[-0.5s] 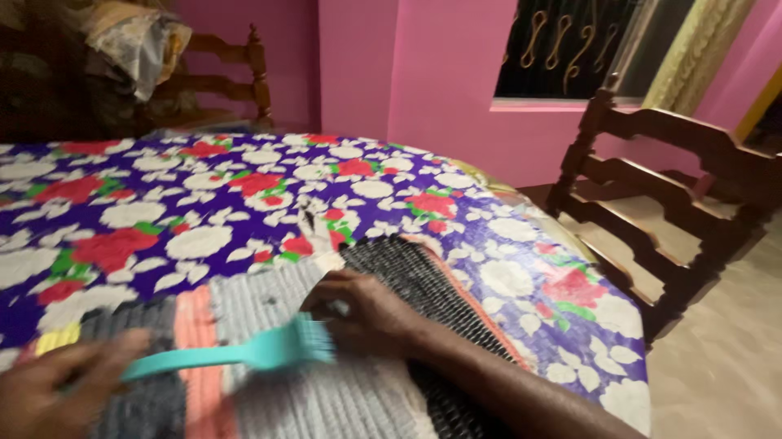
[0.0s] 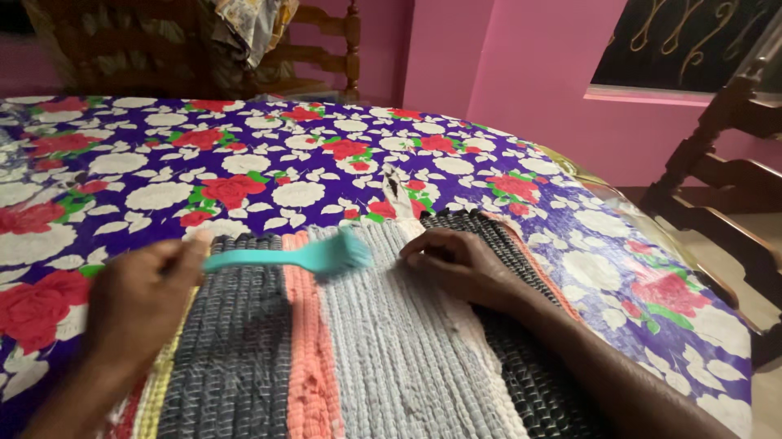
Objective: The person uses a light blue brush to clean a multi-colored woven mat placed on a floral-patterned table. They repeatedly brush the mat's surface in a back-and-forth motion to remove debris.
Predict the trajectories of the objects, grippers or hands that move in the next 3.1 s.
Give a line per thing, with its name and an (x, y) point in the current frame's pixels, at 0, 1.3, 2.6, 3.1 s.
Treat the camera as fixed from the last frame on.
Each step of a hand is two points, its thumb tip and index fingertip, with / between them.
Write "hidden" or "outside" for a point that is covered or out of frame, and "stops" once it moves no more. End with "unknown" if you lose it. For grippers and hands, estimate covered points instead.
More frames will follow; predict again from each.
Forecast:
light blue brush: (281, 257) (348, 383) (372, 270) (404, 256)
left hand: (204, 242)/(197, 274) (333, 339)/(294, 372) (336, 308)/(318, 282) (332, 336)/(288, 281)
right hand: (413, 261)/(403, 258) (393, 286)/(388, 259) (390, 290)/(375, 277) (415, 254)/(411, 274)

